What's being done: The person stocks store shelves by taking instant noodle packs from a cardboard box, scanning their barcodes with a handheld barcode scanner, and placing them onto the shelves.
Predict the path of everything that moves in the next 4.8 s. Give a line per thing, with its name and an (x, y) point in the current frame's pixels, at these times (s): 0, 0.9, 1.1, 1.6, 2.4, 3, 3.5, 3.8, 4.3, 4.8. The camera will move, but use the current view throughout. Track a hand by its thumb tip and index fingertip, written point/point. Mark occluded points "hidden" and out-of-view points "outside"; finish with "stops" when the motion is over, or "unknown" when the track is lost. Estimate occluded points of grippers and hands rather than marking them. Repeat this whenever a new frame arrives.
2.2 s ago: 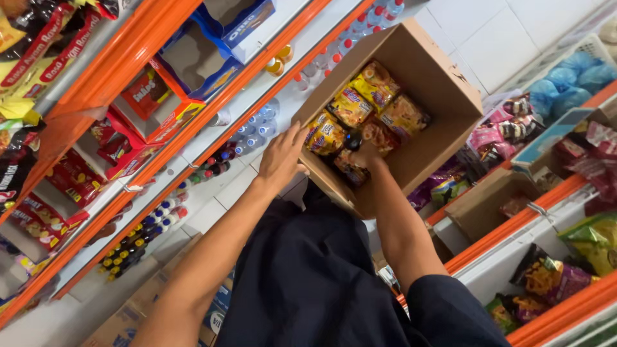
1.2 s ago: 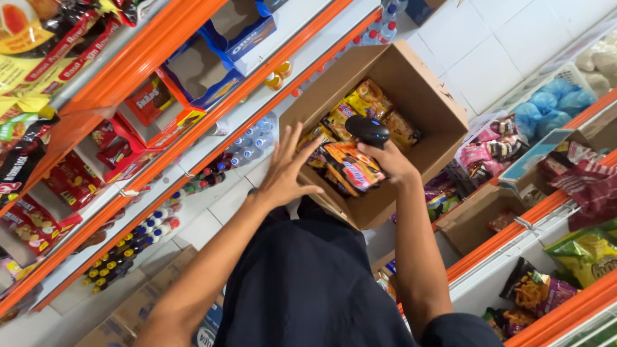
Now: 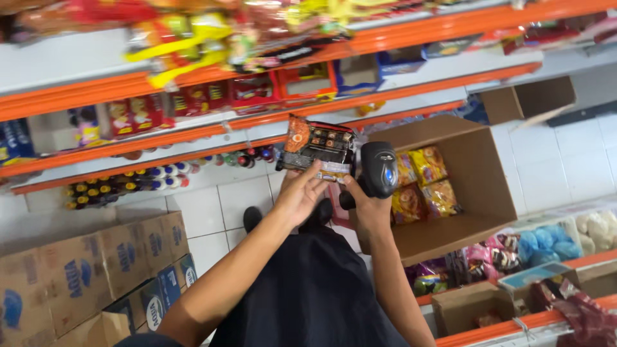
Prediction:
black handheld barcode scanner: (378, 171) (220, 165) (206, 183) (213, 163) (198, 139) (202, 146) (193, 186) (185, 190) (196, 134) (227, 80)
black and orange noodle pack: (319, 148) (139, 159) (129, 158) (140, 159) (163, 208) (167, 188) (163, 164) (164, 162) (114, 163) (40, 38)
left hand: (316, 165)/(317, 154) (154, 173)/(155, 164) (144, 170)/(146, 162) (153, 174)/(158, 162) (167, 188)/(165, 187) (172, 172)/(179, 172) (152, 172)/(163, 169) (151, 171)/(162, 170) (67, 171)/(82, 163) outside/(8, 52)
right hand: (344, 180)/(353, 171) (207, 177)/(209, 171) (194, 198)/(197, 194) (192, 185)/(198, 173) (182, 174)/(187, 160) (188, 166)/(195, 156) (179, 206)/(183, 202) (172, 207)/(175, 203) (176, 147)/(187, 131) (172, 81)/(190, 55)

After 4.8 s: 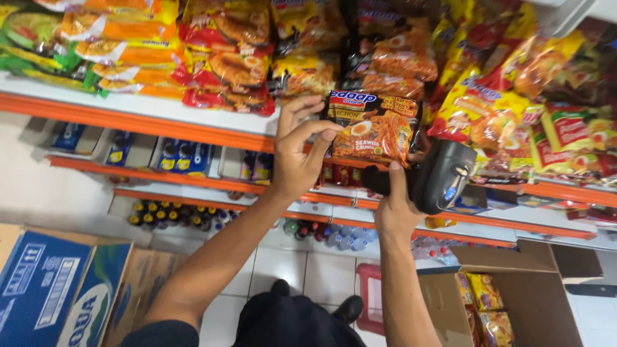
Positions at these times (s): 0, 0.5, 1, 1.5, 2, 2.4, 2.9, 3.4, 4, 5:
black handheld barcode scanner: (439, 177) (446, 142) (408, 114) (406, 145) (442, 277) (484, 322) (407, 300) (395, 298) (412, 296) (511, 312)
black and orange noodle pack: (372, 128) (386, 94) (394, 65) (376, 86) stops
yellow and black noodle pack: hidden hidden hidden hidden hidden (406, 293) (406, 293) (411, 290) (418, 287) (485, 307)
left hand: (335, 131)/(338, 126) (367, 120)/(357, 110) (372, 82)/(364, 66) (383, 114)/(374, 96) (438, 255)/(442, 248) (433, 311)/(451, 289) (430, 319)/(449, 283) (431, 311)/(447, 284) (433, 310)/(447, 281) (477, 303)/(468, 284)
right hand: (394, 165)/(414, 155) (407, 135)/(430, 122) (381, 118)/(431, 89) (376, 149)/(407, 123) (424, 269)/(431, 266) (469, 313)/(467, 313) (403, 306)/(412, 298) (398, 311)/(397, 297) (416, 308)/(416, 304) (496, 316)/(493, 307)

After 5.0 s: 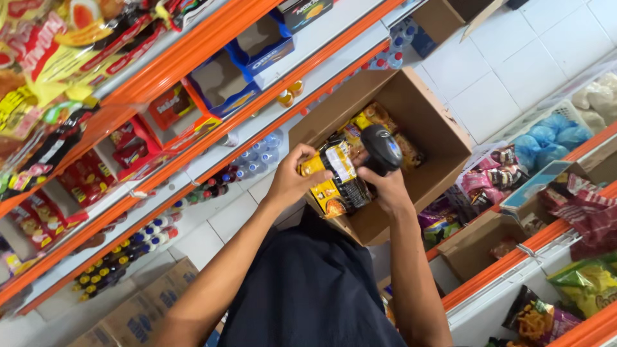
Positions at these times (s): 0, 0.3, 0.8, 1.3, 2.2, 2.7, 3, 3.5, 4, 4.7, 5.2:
black handheld barcode scanner: (381, 149) (374, 152) (381, 156) (367, 158) (246, 181) (179, 226) (167, 227) (155, 237) (163, 256) (152, 259) (28, 275)
yellow and black noodle pack: (335, 179) (322, 182) (325, 188) (329, 188) (220, 223) (162, 256) (154, 267) (143, 258) (141, 239) (113, 257) outside
left hand: (332, 176)/(319, 158) (313, 165)/(304, 149) (315, 169)/(305, 138) (326, 168)/(322, 163) (215, 202)/(221, 198) (158, 235)/(165, 228) (145, 247)/(152, 242) (156, 245)/(157, 246) (129, 234)/(134, 232) (93, 256)/(101, 255) outside
right hand: (363, 169)/(364, 156) (350, 169)/(358, 158) (348, 171)/(360, 162) (337, 177)/(345, 170) (234, 207)/(234, 197) (171, 246)/(172, 229) (162, 250)/(165, 236) (156, 256)/(152, 238) (155, 269)/(159, 266) (138, 276)/(147, 266) (32, 305)/(32, 276)

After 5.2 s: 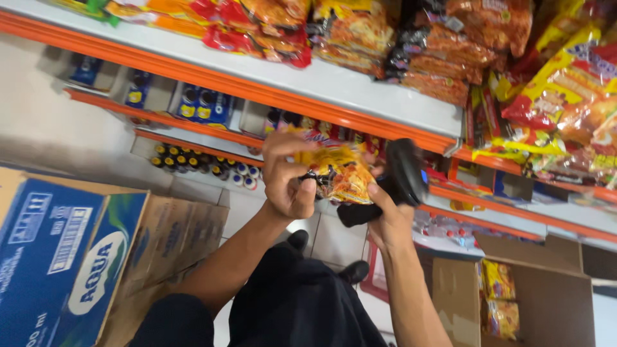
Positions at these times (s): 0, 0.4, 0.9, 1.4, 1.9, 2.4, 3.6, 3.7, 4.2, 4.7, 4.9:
black handheld barcode scanner: (403, 174) (417, 148) (404, 105) (378, 92) (370, 75) (437, 202) (421, 279) (410, 280) (407, 278) (485, 318) (495, 324)
yellow and black noodle pack: (333, 171) (333, 111) (334, 39) (350, 23) (350, 13) (340, 6) hidden hidden hidden hidden hidden
yellow and red noodle pack: (480, 303) (480, 303) (480, 303) (480, 303) (480, 303) (480, 303) (480, 303) (480, 303) (481, 304) (546, 317) (556, 320)
left hand: (315, 183)/(304, 172) (324, 157)/(308, 112) (333, 65)/(304, 21) (347, 50)/(322, 13) (339, 40)/outside (411, 181)/(413, 170) (406, 283)/(418, 273) (405, 274)/(419, 274) (407, 270)/(419, 271) (431, 302)/(453, 274) (454, 310)/(480, 286)
right hand: (369, 188)/(377, 171) (361, 150)/(391, 108) (362, 115)/(370, 113) (351, 100)/(370, 80) (345, 88)/(356, 83) (407, 194)/(421, 178) (414, 283)/(419, 283) (404, 284)/(410, 280) (405, 288)/(411, 289) (470, 315)/(472, 306) (480, 319)/(479, 311)

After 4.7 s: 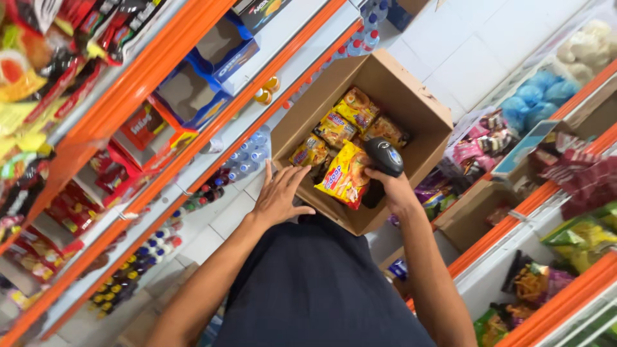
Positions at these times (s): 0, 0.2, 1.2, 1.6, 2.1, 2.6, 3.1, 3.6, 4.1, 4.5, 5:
black handheld barcode scanner: (383, 159) (379, 169) (376, 187) (377, 191) (387, 191) (380, 189) (381, 184) (338, 204) (335, 208) (344, 193) (239, 199)
yellow and red noodle pack: (346, 174) (335, 186) (304, 216) (306, 192) (298, 170) (293, 162) (289, 157) (269, 144) (272, 143) (248, 177) (176, 244)
left hand: (313, 214)/(307, 169) (317, 217)/(311, 177) (297, 195)/(301, 177) (283, 198)/(290, 172) (247, 182)/(274, 165) (295, 186)/(288, 159) (293, 178)/(300, 159) (282, 163)/(282, 141) (285, 164)/(287, 144) (265, 185)/(243, 167) (180, 255)/(142, 266)
right hand: (366, 175)/(364, 161) (360, 183)/(359, 172) (343, 202)/(356, 187) (342, 199)/(356, 189) (346, 196)/(362, 185) (338, 195)/(356, 182) (337, 190)/(352, 178) (316, 217)/(319, 207) (312, 219)/(314, 213) (313, 207)/(319, 187) (224, 229)/(227, 186)

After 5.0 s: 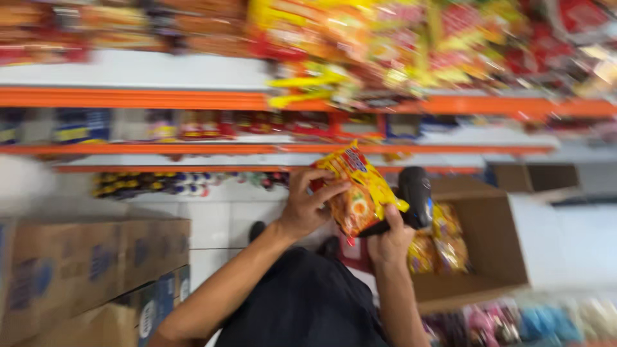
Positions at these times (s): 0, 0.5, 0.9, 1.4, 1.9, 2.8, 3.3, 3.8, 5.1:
black handheld barcode scanner: (414, 198) (280, 149) (156, 110) (43, 60) outside (265, 171) (414, 252) (424, 235) (428, 235)
yellow and red noodle pack: (358, 191) (210, 173) (11, 114) outside outside outside hidden hidden hidden
yellow noodle pack: (421, 253) (421, 253) (421, 253) (421, 253) (421, 253) (421, 253) (421, 253) (421, 253) (415, 237)
left hand: (334, 201)/(344, 186) (203, 206)/(175, 176) (57, 159)/outside (1, 79)/outside outside (212, 151)/(205, 147) (377, 231)/(385, 224) (383, 249)/(410, 226) (389, 250)/(410, 214)
right hand: (389, 207)/(399, 185) (257, 174)/(267, 144) (131, 131)/(134, 108) (19, 87)/(32, 76) outside (234, 182)/(244, 156) (398, 244)/(406, 239) (413, 237)/(414, 239) (419, 244)/(417, 240)

